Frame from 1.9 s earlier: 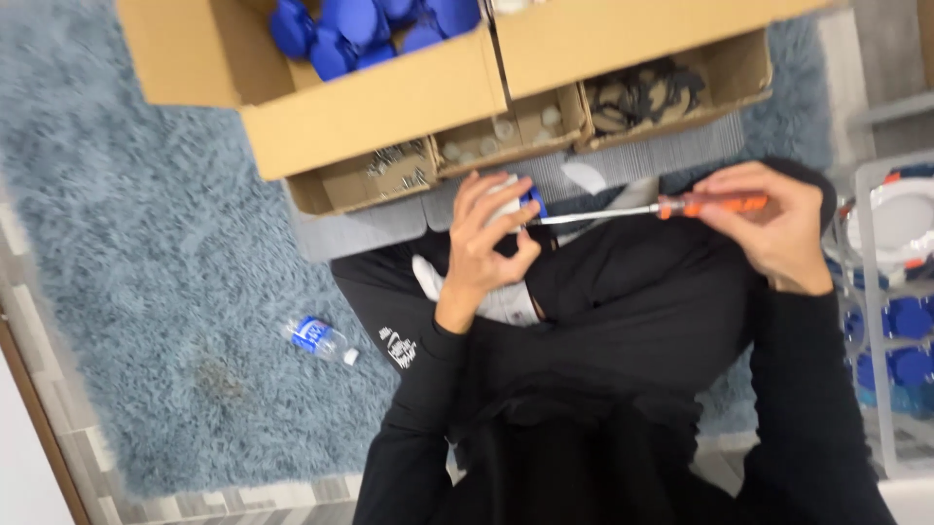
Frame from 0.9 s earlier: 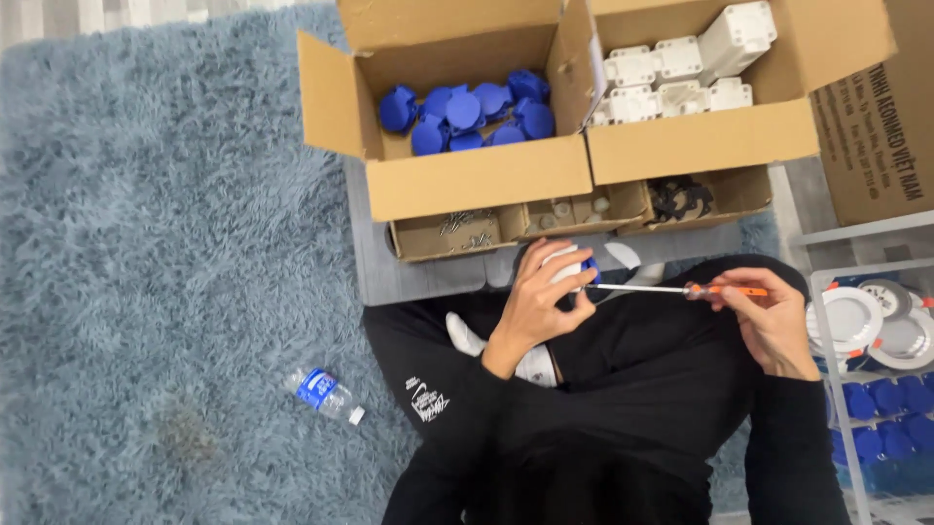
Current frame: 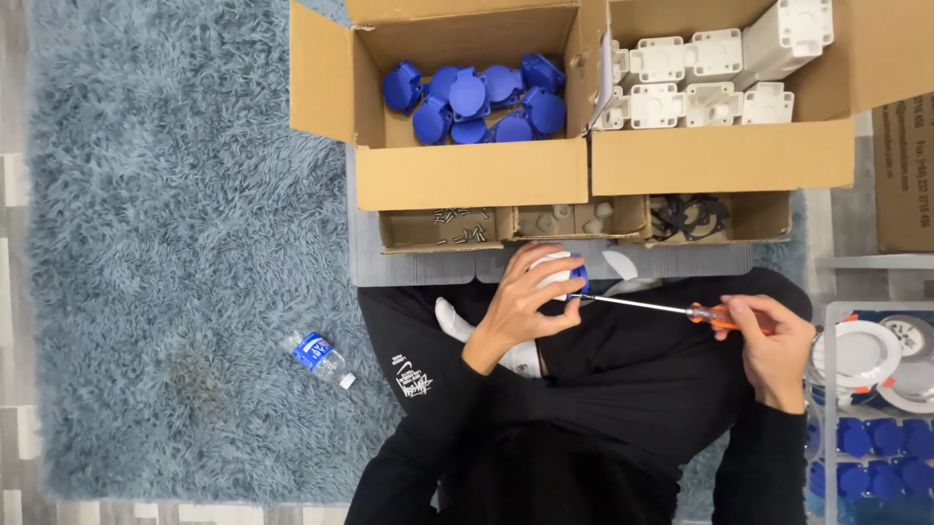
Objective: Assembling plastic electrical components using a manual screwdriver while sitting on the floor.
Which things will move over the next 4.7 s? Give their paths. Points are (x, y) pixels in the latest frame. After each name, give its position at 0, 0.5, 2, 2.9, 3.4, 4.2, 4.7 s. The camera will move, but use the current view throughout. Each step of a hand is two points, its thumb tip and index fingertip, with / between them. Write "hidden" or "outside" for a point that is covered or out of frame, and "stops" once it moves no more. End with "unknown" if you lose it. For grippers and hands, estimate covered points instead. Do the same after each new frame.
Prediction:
orange-handled screwdriver: (682, 311) (689, 311) (577, 431) stops
blue flip-lid socket with black back: (578, 277) (577, 266) (569, 269) (575, 325) (532, 372) (525, 355) (493, 345)
black rubber gasket: hidden hidden hidden (577, 326) (536, 378) (568, 360) hidden
left hand: (574, 298)/(579, 284) (579, 293)/(590, 284) (558, 291)/(560, 259) (544, 352)/(543, 323) (511, 371)/(542, 360) (524, 365)/(522, 342) (495, 365)/(484, 319)
right hand: (735, 305)/(729, 301) (741, 307)/(736, 303) (586, 308)/(590, 280) (557, 346)/(585, 288) (528, 390)/(534, 353) (583, 351)/(577, 355) (770, 233)/(775, 209)

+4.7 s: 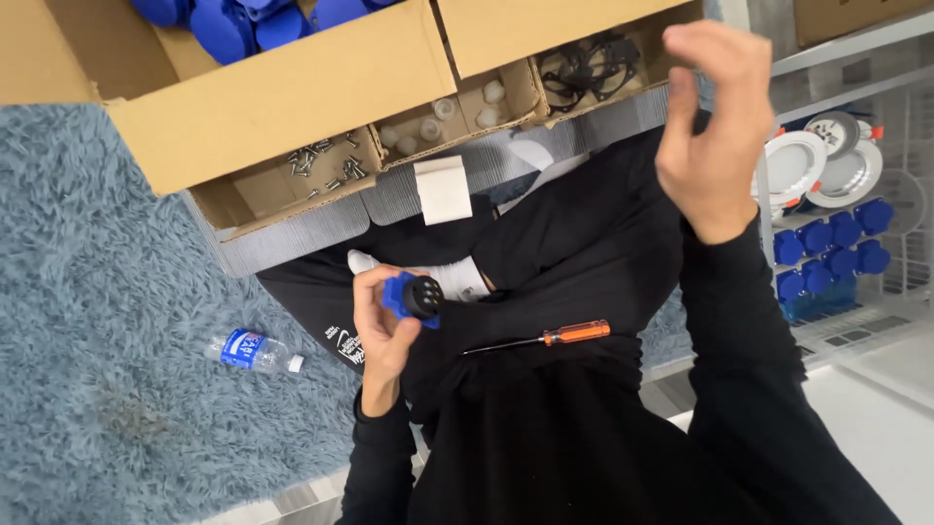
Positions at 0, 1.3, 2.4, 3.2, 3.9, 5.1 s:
orange-handled screwdriver: (540, 338) (521, 291) (457, 284) (451, 278) stops
blue flip-lid socket with black back: (413, 298) (392, 300) (389, 282) (383, 282) (385, 281) (381, 269)
left hand: (421, 319)/(395, 272) (439, 318)/(379, 284) (422, 267)/(406, 272) (409, 257)/(393, 265) (416, 259)/(392, 260) (407, 248)/(382, 249)
right hand: (673, 73)/(673, 40) (537, 298)/(510, 284) (492, 284)/(452, 277) (479, 279)/(444, 266) (490, 266)/(447, 266) (478, 267)/(449, 256)

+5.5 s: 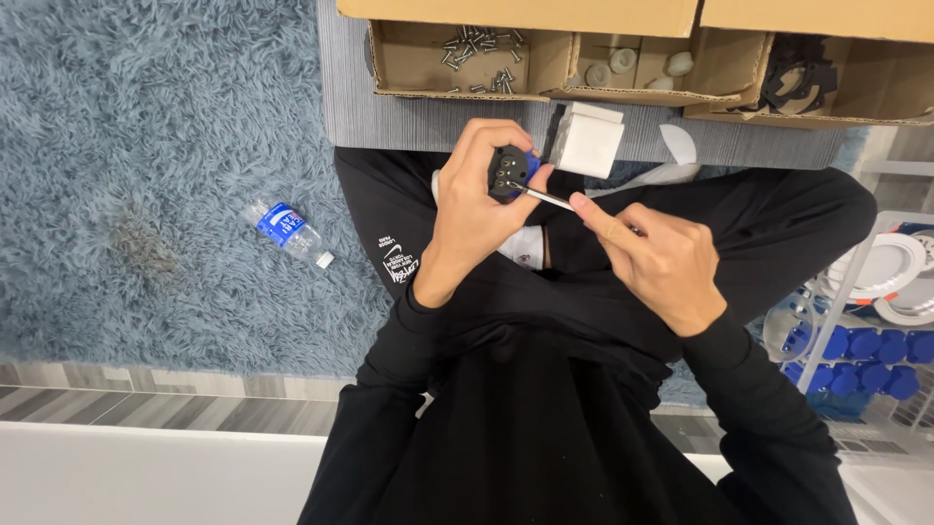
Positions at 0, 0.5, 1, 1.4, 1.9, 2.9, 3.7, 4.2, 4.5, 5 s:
orange-handled screwdriver: (579, 210) (585, 221) (596, 228) (624, 228) (613, 243) (563, 345) stops
blue flip-lid socket with black back: (512, 172) (519, 184) (532, 188) (533, 196) (501, 188) (562, 235) (578, 254) (579, 266) (589, 269) (575, 264)
left hand: (547, 161)/(527, 147) (551, 172)/(538, 162) (558, 181)/(549, 174) (562, 180)/(551, 180) (535, 174)/(528, 173) (548, 204)/(578, 197) (544, 208)/(579, 213) (577, 243)/(609, 267) (588, 248)/(605, 278) (562, 224)/(590, 236)
right hand: (602, 213)/(576, 199) (594, 225)/(572, 204) (605, 235)/(590, 217) (603, 219)/(594, 204) (595, 240)/(596, 248) (537, 273)/(583, 196) (557, 292)/(580, 217) (654, 231)/(595, 223) (661, 193)/(613, 228) (542, 284)/(594, 228)

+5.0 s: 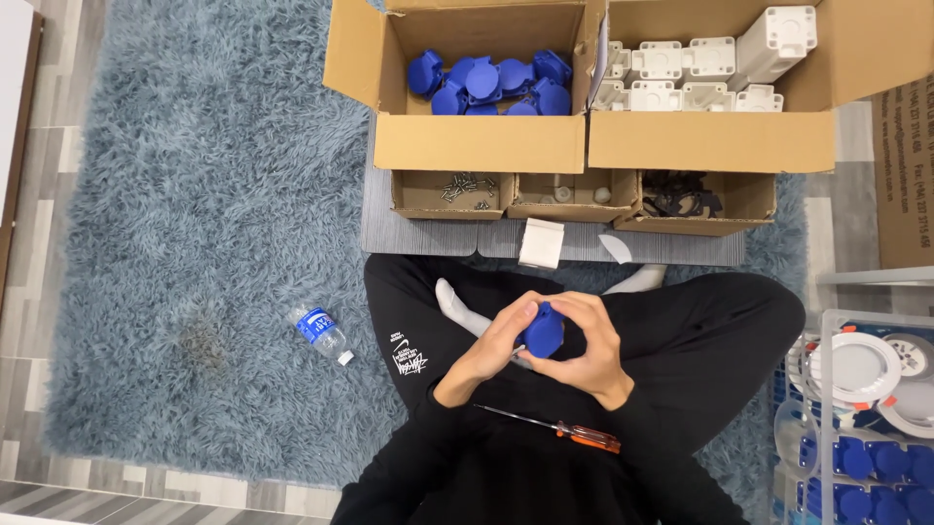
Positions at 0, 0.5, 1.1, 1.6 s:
left hand: (531, 300)/(556, 314) (536, 317)/(548, 296) (548, 331)/(549, 291) (529, 308)/(556, 294)
right hand: (519, 347)/(551, 300) (527, 342)/(556, 291) (537, 338)/(553, 291) (525, 345)/(549, 292)

